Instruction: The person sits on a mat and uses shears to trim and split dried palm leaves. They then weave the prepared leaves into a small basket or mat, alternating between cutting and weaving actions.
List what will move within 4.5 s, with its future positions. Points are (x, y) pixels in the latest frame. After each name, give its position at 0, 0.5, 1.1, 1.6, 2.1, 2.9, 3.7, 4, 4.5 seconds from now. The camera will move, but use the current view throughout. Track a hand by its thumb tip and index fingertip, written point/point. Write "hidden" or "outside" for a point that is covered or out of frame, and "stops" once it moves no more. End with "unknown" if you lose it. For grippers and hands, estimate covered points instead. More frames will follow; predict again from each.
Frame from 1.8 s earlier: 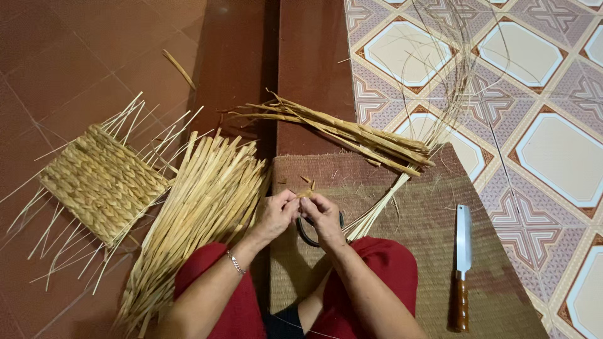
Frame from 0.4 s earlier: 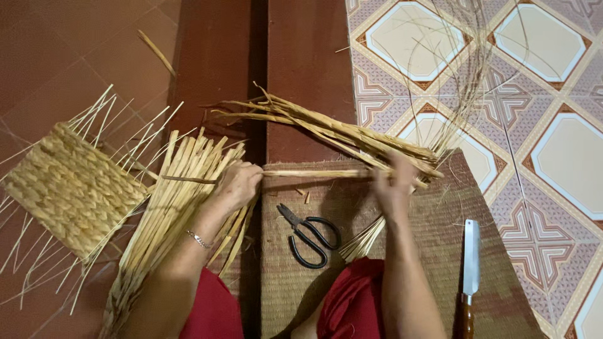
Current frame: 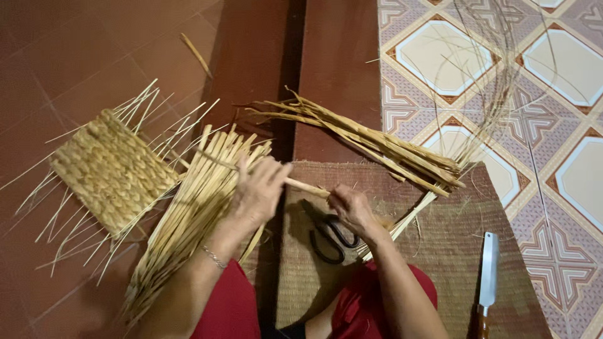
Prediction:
dried palm leaf strip: (281, 180) (271, 200) (293, 210) (292, 209) (308, 225) (310, 221) (300, 201) (289, 208) (247, 190)
left hand: (272, 180)/(285, 165) (268, 207)/(278, 196) (288, 210)/(290, 210) (292, 212)/(291, 203) (308, 230)/(309, 222) (308, 217)/(310, 219) (266, 199)/(266, 204) (259, 204)/(260, 206) (251, 196)/(253, 186)
right hand: (334, 199)/(334, 205) (317, 227)/(313, 232) (326, 220)/(323, 224) (317, 223)/(313, 214) (327, 219)/(324, 216) (317, 223)/(319, 223) (358, 204)/(358, 203) (352, 214)/(352, 214) (414, 179)/(413, 173)

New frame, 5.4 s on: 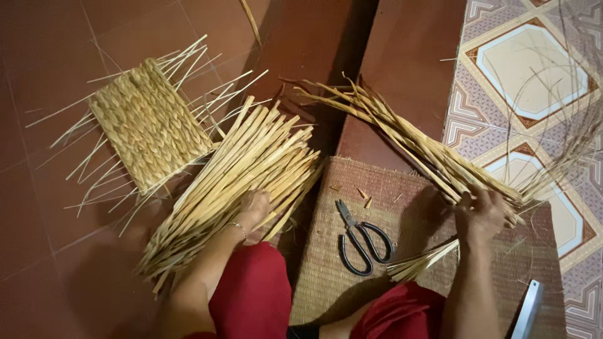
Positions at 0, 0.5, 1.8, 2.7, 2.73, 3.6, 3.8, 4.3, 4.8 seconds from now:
dried palm leaf strip: hidden hidden (279, 175) (254, 205) (248, 207) (330, 219) (331, 215) (326, 193) (312, 193)
left hand: (266, 204)/(264, 208) (271, 211)/(277, 198) (314, 185)/(321, 180) (321, 202)/(325, 202) (322, 204)/(325, 205) (348, 225)/(350, 216) (347, 217)/(347, 216) (322, 201)/(324, 188) (322, 202)/(335, 186)
right hand: (466, 193)/(470, 188) (375, 199)/(372, 194) (360, 206)/(357, 206) (357, 216)/(349, 217) (358, 216)/(349, 216) (359, 221)/(359, 215) (355, 218)/(356, 216) (384, 205)/(381, 201) (358, 210)/(356, 201)

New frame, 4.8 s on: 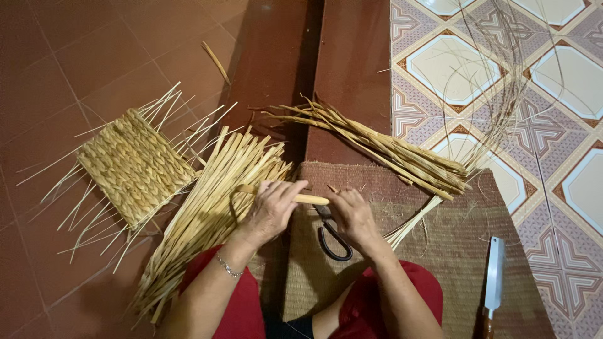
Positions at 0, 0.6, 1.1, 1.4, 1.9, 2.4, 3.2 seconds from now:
dried palm leaf strip: (287, 196) (310, 209) (302, 193) (308, 211) (318, 210) (319, 207) (300, 194)
left hand: (297, 201)/(304, 183) (305, 209)/(305, 214) (298, 195)/(299, 193) (310, 215)/(310, 218) (323, 217)/(326, 197) (320, 206)/(323, 204) (298, 196)/(302, 186)

